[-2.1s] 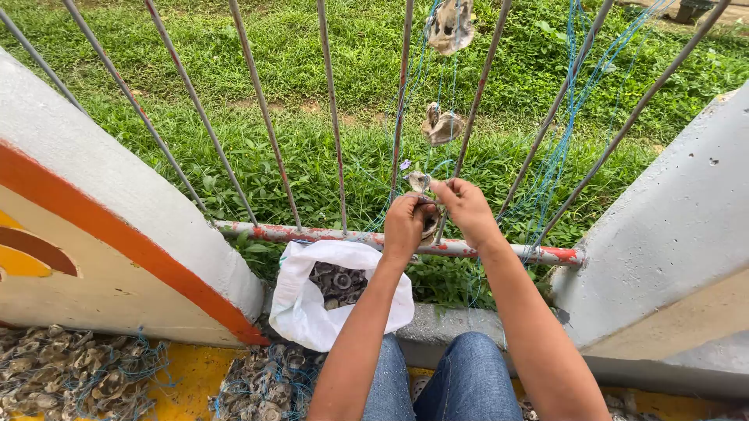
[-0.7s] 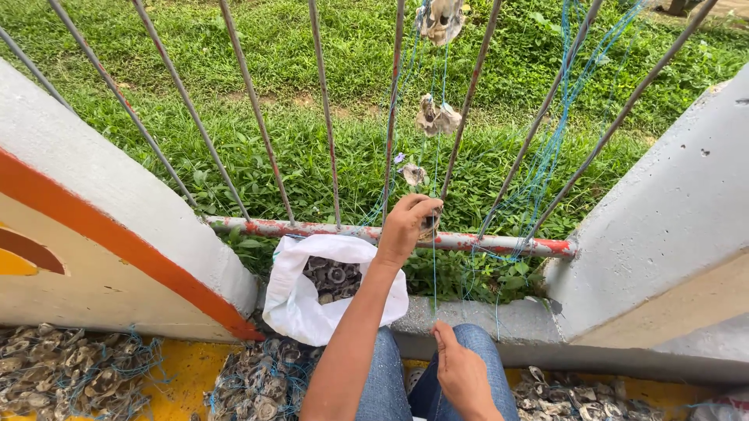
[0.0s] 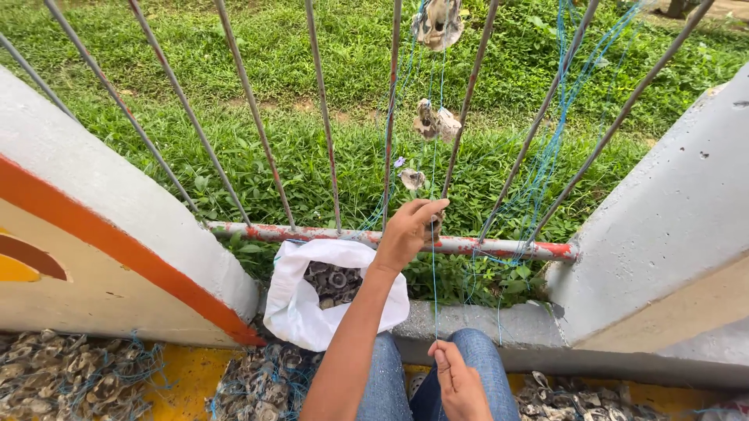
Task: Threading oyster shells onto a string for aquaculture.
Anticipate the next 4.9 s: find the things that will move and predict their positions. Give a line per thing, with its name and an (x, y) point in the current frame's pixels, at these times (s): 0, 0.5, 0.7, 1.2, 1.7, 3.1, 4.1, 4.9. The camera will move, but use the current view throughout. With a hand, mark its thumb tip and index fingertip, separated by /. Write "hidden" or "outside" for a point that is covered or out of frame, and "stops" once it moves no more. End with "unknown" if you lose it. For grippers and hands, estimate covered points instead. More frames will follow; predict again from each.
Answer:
blue string: (434, 275) (435, 273) (435, 272) (432, 276) (432, 276) (448, 204) (449, 205) (423, 257)
large tan oyster shell: (433, 227) (443, 222) (441, 223) (438, 235) (437, 227) (426, 170) stops
left hand: (424, 221)/(443, 202) (430, 222)/(442, 204) (425, 222)/(441, 204) (434, 217)/(435, 211) (432, 216)/(427, 209) (349, 277)/(346, 273) (341, 277)/(337, 267) (396, 296)/(398, 288)
right hand: (438, 350)/(434, 349) (430, 355)/(427, 352) (433, 353)/(431, 348) (430, 354)/(424, 356) (430, 355)/(427, 355) (441, 359)/(435, 357) (438, 349)/(432, 350) (424, 306)/(424, 301)

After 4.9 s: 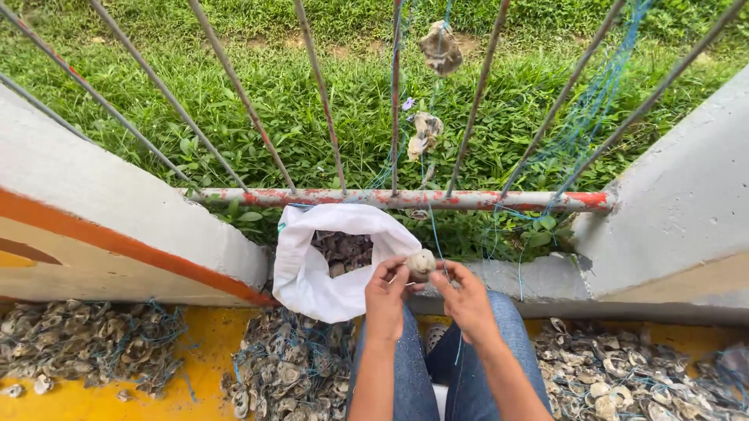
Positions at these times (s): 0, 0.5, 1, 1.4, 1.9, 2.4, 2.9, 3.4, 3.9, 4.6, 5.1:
blue string: (432, 222) (436, 221) (465, 223) (516, 220) (521, 227) (473, 220) (474, 217) (455, 221) (434, 225) stops
small white oyster shell: (420, 264) (436, 280) (428, 287) (439, 288) (459, 301) (461, 306) (450, 304) (447, 306) (434, 250) (440, 254) (440, 260)
left hand: (403, 268)/(405, 258) (422, 273)/(438, 264) (435, 281)/(433, 268) (425, 275)/(452, 286) (441, 293)/(471, 290) (464, 314)/(465, 286) (450, 299)/(444, 277) (451, 291)/(450, 283) (427, 246)/(426, 240) (430, 259)/(432, 251) (429, 260)/(433, 250)
right hand: (435, 277)/(434, 270) (456, 295)/(446, 282) (495, 281)/(476, 277) (531, 280)/(520, 263) (535, 273)/(522, 271) (498, 271)/(487, 267) (474, 287)/(460, 283) (454, 306)/(455, 290) (487, 345)/(478, 341) (454, 325)/(448, 318) (458, 334)/(452, 320)

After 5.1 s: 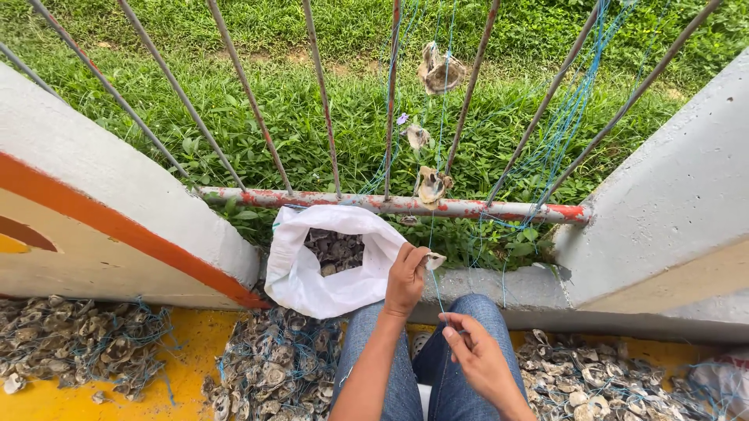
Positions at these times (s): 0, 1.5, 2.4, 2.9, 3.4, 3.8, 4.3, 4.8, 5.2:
small white oyster shell: (433, 261) (425, 265) (425, 268) (427, 268) (436, 277) (435, 277) (428, 244) stops
left hand: (423, 261)/(427, 251) (416, 260)/(422, 252) (419, 258)/(419, 253) (423, 258)/(420, 254) (427, 268)/(432, 259) (435, 259)/(434, 258) (384, 261)/(383, 255) (353, 293)/(353, 291) (341, 261)/(334, 262)
right hand: (447, 331)/(442, 320) (443, 241)/(442, 234) (437, 253)/(441, 247) (438, 312)/(433, 304) (441, 332)/(431, 313) (441, 334)/(431, 316) (433, 325)/(428, 319) stops

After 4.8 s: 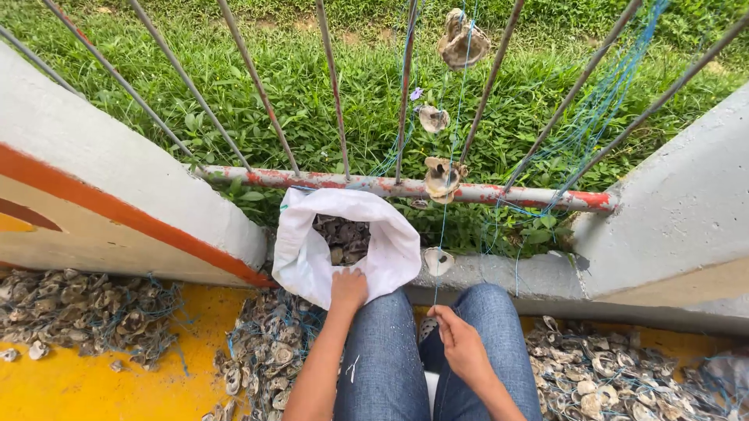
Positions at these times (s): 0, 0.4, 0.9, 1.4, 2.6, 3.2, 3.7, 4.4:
blue string: (444, 222) (445, 220) (448, 222) (450, 210) (451, 202) (448, 190) (473, 190) (465, 194)
cream oval oyster shell: hidden hidden hidden hidden hidden (397, 265) (412, 279) (422, 282)
left hand: (361, 281)/(361, 279) (349, 248)/(341, 248) (348, 246)/(349, 241) (362, 251)/(367, 241) (341, 251)/(337, 247) (392, 283)/(387, 252) (398, 278)/(414, 274) (408, 285)/(419, 282)
right hand: (439, 318)/(434, 315) (440, 318)/(433, 315) (440, 315)/(435, 314) (443, 310)/(435, 311) (443, 303)/(437, 305) (455, 293)/(442, 289) (467, 288)/(465, 279) (462, 288)/(463, 280)

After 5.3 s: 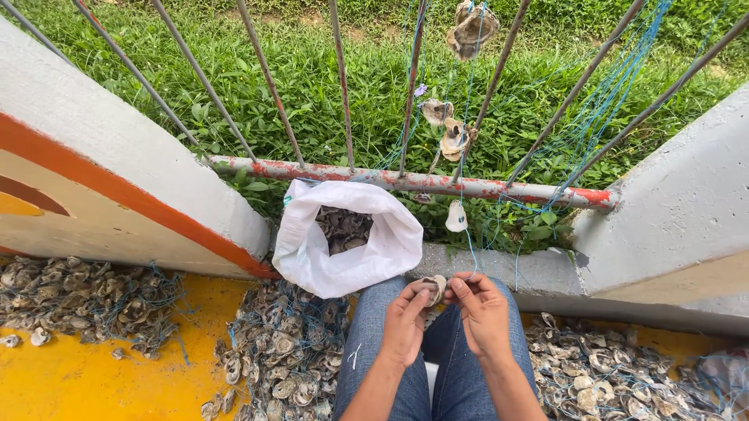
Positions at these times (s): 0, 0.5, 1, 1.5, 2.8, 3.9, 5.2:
blue string: (461, 185) (454, 185) (447, 185) (446, 193) (439, 188) (430, 198) (433, 202)
cream oval oyster shell: (432, 289) (427, 290) (419, 293) (411, 280) (426, 301) (421, 309) (427, 318)
left hand: (426, 294)/(433, 289) (430, 297)/(427, 293) (414, 293)/(414, 293) (400, 295)/(396, 295) (430, 306)/(428, 292) (424, 292)/(417, 275) (427, 295)/(424, 293)
right hand: (459, 283)/(457, 276) (451, 284)/(449, 278) (439, 287)/(435, 281) (426, 298)/(429, 289) (427, 272)/(424, 268) (430, 295)/(428, 290) (432, 303)/(433, 295)

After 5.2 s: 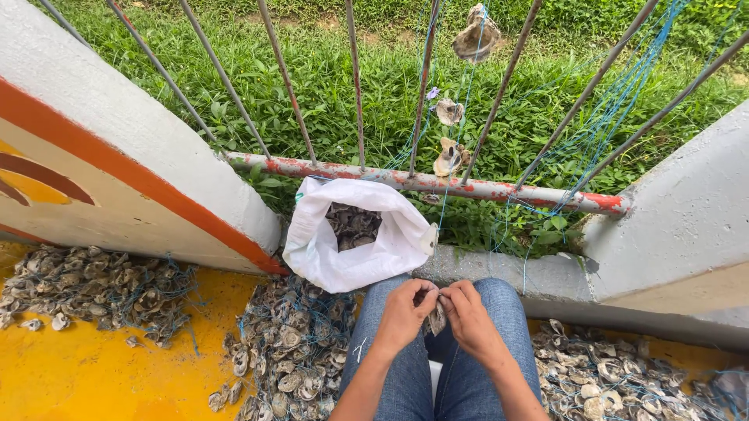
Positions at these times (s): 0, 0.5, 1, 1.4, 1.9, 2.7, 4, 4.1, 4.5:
cream oval oyster shell: (435, 316) (433, 311) (427, 309) (436, 313) (435, 314) (425, 312) (423, 303) (420, 300) (420, 294)
left hand: (436, 293)/(433, 290) (432, 289)/(430, 289) (429, 286)/(431, 294) (421, 282)/(423, 286) (418, 279)/(422, 284) (425, 285)/(428, 286) (413, 285)/(410, 284) (407, 289)/(409, 279) (406, 282)/(408, 277)
right hand: (441, 301)/(442, 293) (442, 299)/(441, 290) (447, 311)/(435, 301) (445, 311)/(439, 305) (440, 297)/(441, 297) (431, 299)/(432, 298) (424, 286)/(421, 280) stops

